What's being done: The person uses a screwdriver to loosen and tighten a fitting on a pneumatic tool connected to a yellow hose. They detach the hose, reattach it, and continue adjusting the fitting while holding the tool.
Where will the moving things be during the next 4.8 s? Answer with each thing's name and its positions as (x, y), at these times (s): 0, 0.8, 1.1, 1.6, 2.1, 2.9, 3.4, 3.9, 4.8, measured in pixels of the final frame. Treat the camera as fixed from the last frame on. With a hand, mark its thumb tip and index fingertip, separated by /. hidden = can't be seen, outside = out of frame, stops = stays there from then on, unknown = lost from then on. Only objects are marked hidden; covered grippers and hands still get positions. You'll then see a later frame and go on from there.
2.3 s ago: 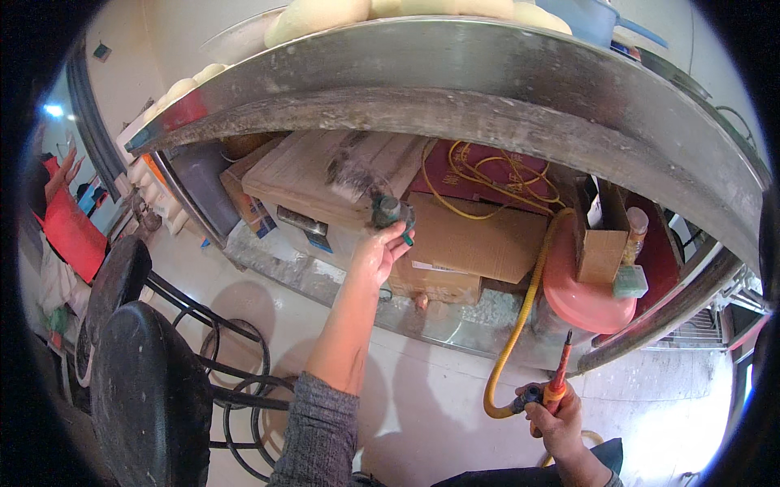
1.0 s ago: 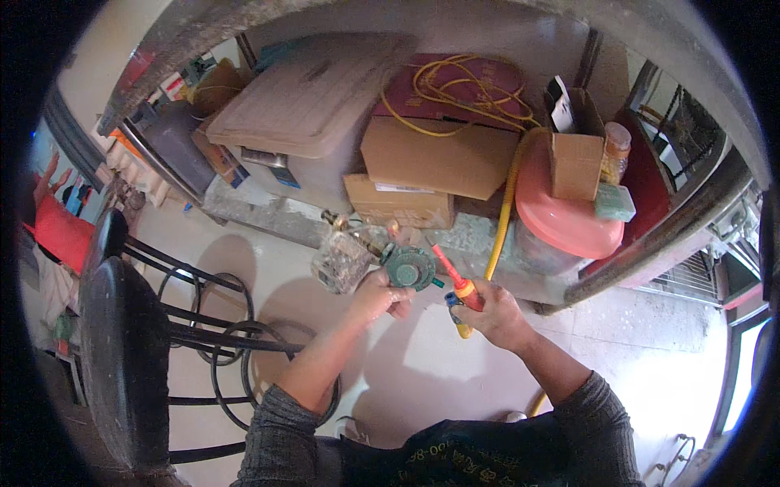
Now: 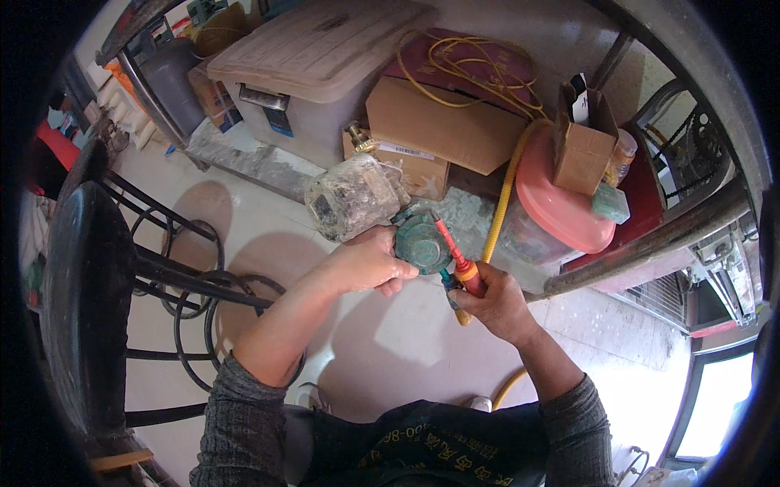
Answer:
green gas regulator with dusty grey box: (407, 231) (417, 231) (408, 217) (396, 212) (320, 191) (301, 204) (327, 199) stops
red and yellow screwdriver: (464, 268) (477, 257) (494, 256) (499, 262) (434, 336) (427, 354) stops
yellow hose with blue end fitting: (501, 209) (498, 212) (502, 201) (477, 222) (477, 222) (497, 231) (494, 238) (499, 244) (501, 236)
left hand: (414, 272)/(408, 268) (418, 268)/(417, 253) (416, 255)/(416, 247) (408, 248)/(406, 245) (337, 223)/(335, 216) (318, 237)/(316, 232) (341, 240)/(338, 229) (340, 246)/(338, 242) (349, 248)/(348, 244)
right hand: (456, 296)/(464, 285) (454, 285)/(463, 268) (461, 286)/(466, 260) (468, 281)/(470, 276) (436, 347)/(437, 343) (395, 280)/(396, 265) (405, 291)/(402, 266) (413, 293)/(410, 263) (427, 284)/(428, 257)

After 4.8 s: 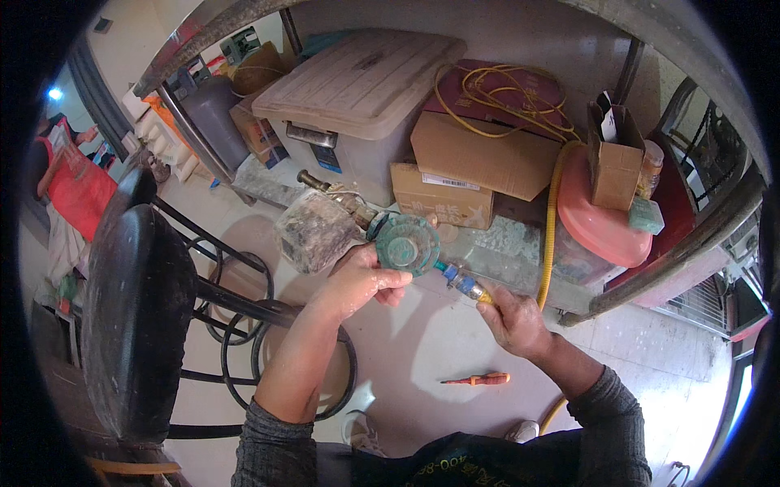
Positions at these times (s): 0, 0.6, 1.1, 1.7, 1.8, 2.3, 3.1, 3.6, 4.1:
green gas regulator with dusty grey box: (389, 234) (399, 239) (401, 223) (412, 222) (412, 221) (424, 206) (412, 180) (409, 201) (414, 201)
yellow hose with blue end fitting: (548, 256) (544, 252) (546, 235) (540, 225) (539, 230) (542, 232) (544, 231) (553, 247) (548, 255)
left hand: (408, 276)/(406, 272) (416, 285)/(414, 284) (421, 265)/(414, 268) (430, 263)/(424, 261) (428, 263)/(424, 255) (448, 244)/(433, 201) (403, 199)/(424, 173) (400, 194)/(427, 188) (400, 193)/(434, 196)
right hand: (480, 308)/(480, 282) (471, 309)/(479, 295) (458, 280)/(472, 245) (457, 271)/(471, 248) (456, 270)/(468, 244) (458, 266)/(468, 243) (445, 274)/(445, 257) (432, 293)/(439, 275) (437, 289)/(451, 268)

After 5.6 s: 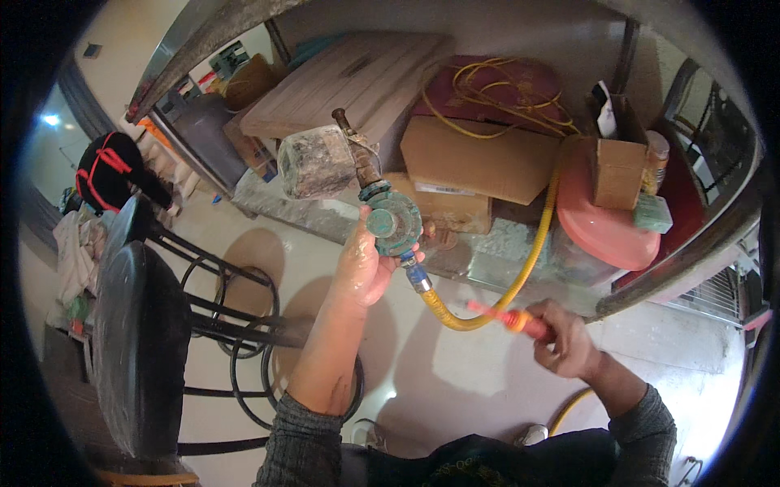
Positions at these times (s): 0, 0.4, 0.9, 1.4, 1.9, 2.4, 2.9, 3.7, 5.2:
green gas regulator with dusty grey box: (383, 205) (425, 193) (442, 209) (449, 213) (448, 214) (454, 218) (456, 222) (465, 228) (473, 225)
left hand: (364, 203)/(404, 206) (397, 186)/(438, 198) (414, 201)/(455, 210) (421, 202)/(462, 214) (422, 201)/(462, 216) (428, 205)/(465, 220) (436, 210)/(461, 227) (452, 218)/(466, 227) (459, 213)/(472, 231)
right hand: (542, 342)/(529, 318) (538, 348)/(541, 314) (546, 339)/(542, 312) (546, 338)/(541, 313) (546, 338)/(541, 313) (548, 335)/(544, 311) (543, 343)/(540, 318) (548, 344)/(547, 313) (534, 359)/(539, 329)

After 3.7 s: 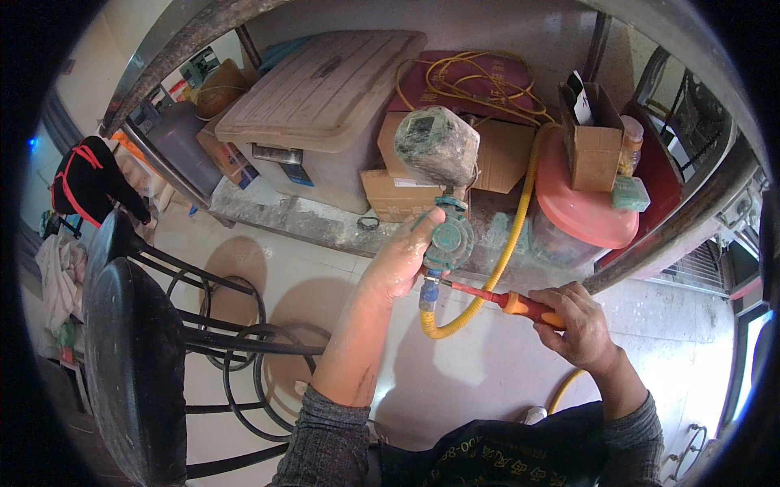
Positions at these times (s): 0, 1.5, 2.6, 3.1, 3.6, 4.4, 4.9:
green gas regulator with dusty grey box: (450, 219) (458, 216) (460, 199) (479, 160) (471, 159) (470, 180) (476, 179)
red and yellow screwdriver: (508, 302) (507, 314) (502, 292) (509, 233) (493, 225) (498, 211) (502, 191)
yellow hose with blue end fitting: (507, 253) (507, 254) (524, 256) (520, 232) (528, 231) (525, 219) (503, 272)
left hand: (438, 210)/(450, 219) (445, 205)/(457, 222) (444, 194)/(454, 211) (461, 163)/(474, 176) (442, 166)/(469, 175) (466, 219)/(470, 224) (461, 220)/(472, 219)
right hand: (541, 326)/(537, 296) (529, 341)/(531, 312) (520, 313)/(510, 306) (521, 247)/(509, 245) (504, 243)/(494, 246) (505, 233)/(500, 227) (499, 210)/(500, 204)

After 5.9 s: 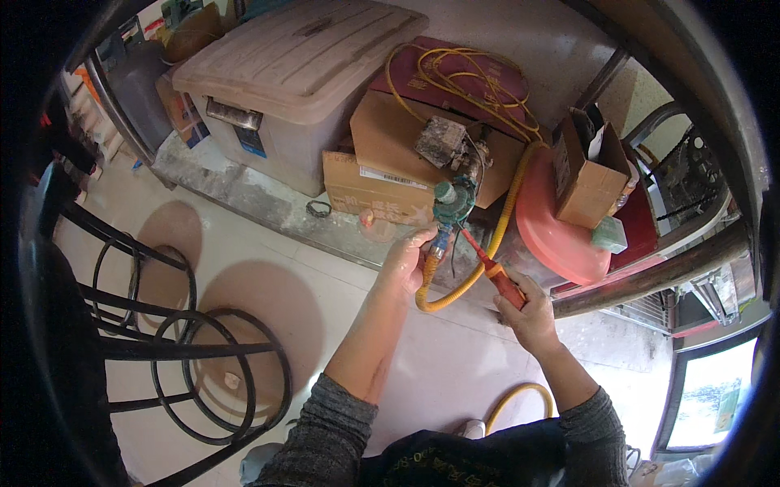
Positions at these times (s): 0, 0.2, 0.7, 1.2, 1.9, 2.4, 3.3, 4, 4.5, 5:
red and yellow screwdriver: (494, 270) (487, 275) (494, 269) (497, 259) (499, 255) (497, 258) (501, 262) (503, 258) (509, 252) (505, 257)
yellow hose with blue end fitting: (490, 253) (488, 254) (490, 252) (495, 244) stops
left hand: (432, 226)/(440, 227) (432, 227)/(439, 226) (436, 226)/(436, 225) (438, 227)/(441, 226) (440, 227)/(442, 225) (444, 227)/(444, 222) (441, 229)/(441, 224) (443, 231)/(454, 238) (445, 227)/(455, 241) (447, 226)/(448, 239)
right hand: (497, 301)/(505, 272) (495, 307)/(503, 277) (508, 299)/(512, 270) (519, 288)/(517, 255) (530, 292)/(514, 251) (523, 288)/(514, 255) (518, 276)/(511, 267) (522, 277)/(514, 245) (530, 271)/(516, 237) (519, 276)/(516, 245)

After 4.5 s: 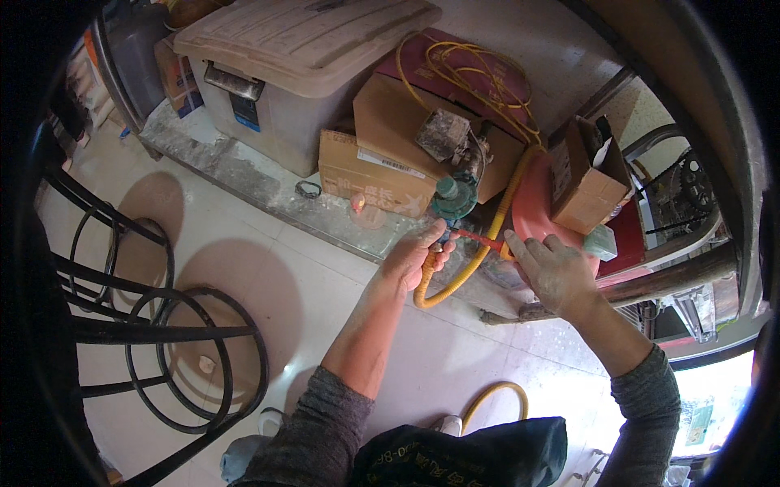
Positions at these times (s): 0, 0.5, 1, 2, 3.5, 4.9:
right hand: (523, 270)/(514, 235) (513, 275)/(512, 243) (511, 262)/(499, 271) (523, 271)/(516, 246) stops

